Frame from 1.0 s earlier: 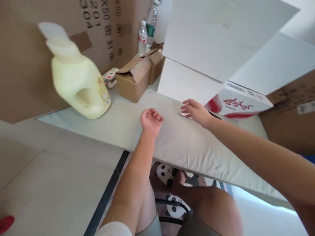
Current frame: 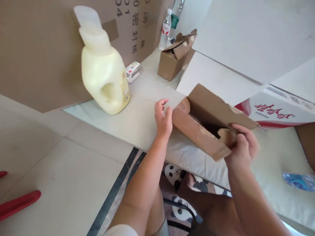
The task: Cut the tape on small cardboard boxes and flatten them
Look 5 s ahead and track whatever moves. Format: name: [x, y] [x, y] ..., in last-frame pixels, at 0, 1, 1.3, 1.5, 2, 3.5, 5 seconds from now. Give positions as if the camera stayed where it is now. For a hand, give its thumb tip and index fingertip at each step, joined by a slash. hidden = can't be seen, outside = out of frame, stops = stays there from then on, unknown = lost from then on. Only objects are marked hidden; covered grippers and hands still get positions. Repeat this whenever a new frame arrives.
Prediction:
small brown cardboard box: [207, 122] [193, 124] [200, 111] [207, 115] [216, 126] [205, 137] [209, 141]
white utility knife: [206, 117] [206, 117] [206, 117] hidden hidden [309, 177] [278, 186]
left hand: [171, 107]/[170, 105] [179, 108]/[185, 105] [190, 113]/[193, 116] [193, 113]/[198, 118] [198, 127]/[197, 129] [202, 120]/[199, 117] [208, 123]/[202, 119]
right hand: [232, 132]/[231, 121] [235, 147]/[222, 141] [240, 159]/[230, 139] [238, 157]/[235, 138] [248, 149]/[241, 139] [298, 161]/[308, 171] [256, 163]/[252, 165]

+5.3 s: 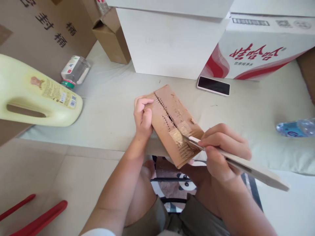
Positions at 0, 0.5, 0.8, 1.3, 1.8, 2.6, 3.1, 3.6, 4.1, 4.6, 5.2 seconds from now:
white utility knife: [238, 163] [249, 168] [249, 166] [248, 166] [248, 167] [249, 167] [249, 166] [248, 166] [248, 165] stops
right hand: [207, 145]/[200, 151] [216, 148]/[207, 156] [214, 147]/[210, 160] [214, 148]/[215, 160] [216, 149]/[220, 165] [218, 149]/[220, 164] [214, 148]/[220, 162] [215, 147]/[218, 162] [214, 146]/[216, 160] [216, 148]/[214, 159] [217, 147]/[213, 158]

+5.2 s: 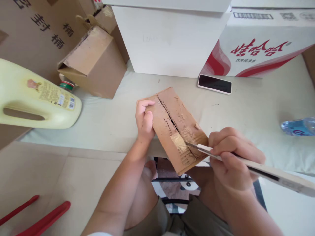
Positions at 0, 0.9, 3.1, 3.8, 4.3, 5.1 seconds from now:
small brown cardboard box: [175, 130] [177, 130] [168, 117] [168, 111] stops
left hand: [150, 111]/[153, 106] [150, 110]/[153, 106] [145, 101]/[145, 103] [145, 103]/[144, 102] stops
right hand: [219, 149]/[215, 161] [220, 151]/[220, 168] [195, 136]/[195, 110] [188, 132]/[192, 114] stops

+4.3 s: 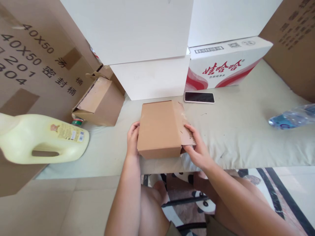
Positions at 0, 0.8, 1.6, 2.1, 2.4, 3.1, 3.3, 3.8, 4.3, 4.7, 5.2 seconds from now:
right hand: [184, 144]/[184, 127] [183, 143]/[184, 127] [182, 145]/[182, 130] [182, 146]/[181, 130] stops

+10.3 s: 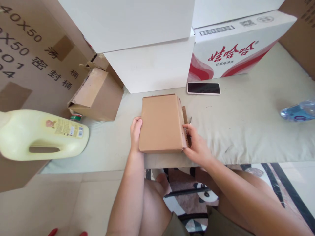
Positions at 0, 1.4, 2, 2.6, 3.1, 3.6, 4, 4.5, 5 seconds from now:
small brown cardboard box: [162, 123] [163, 123] [163, 124] [164, 123] [187, 121] [194, 115] [188, 115] [194, 113] [196, 111]
left hand: [142, 118]/[142, 123] [142, 119]/[143, 123] [142, 119]/[144, 124] [143, 118]/[144, 123] [157, 118]/[157, 118] [183, 148]/[175, 118] [178, 134]/[171, 116] [184, 136]/[177, 114] [200, 141]/[196, 120]
right hand: [183, 145]/[182, 127] [183, 146]/[182, 128] [183, 146]/[182, 128] [184, 145]/[183, 127] [200, 140]/[219, 117] [202, 135]/[207, 113] [200, 138]/[200, 114] [201, 136]/[198, 113] [198, 138]/[191, 117]

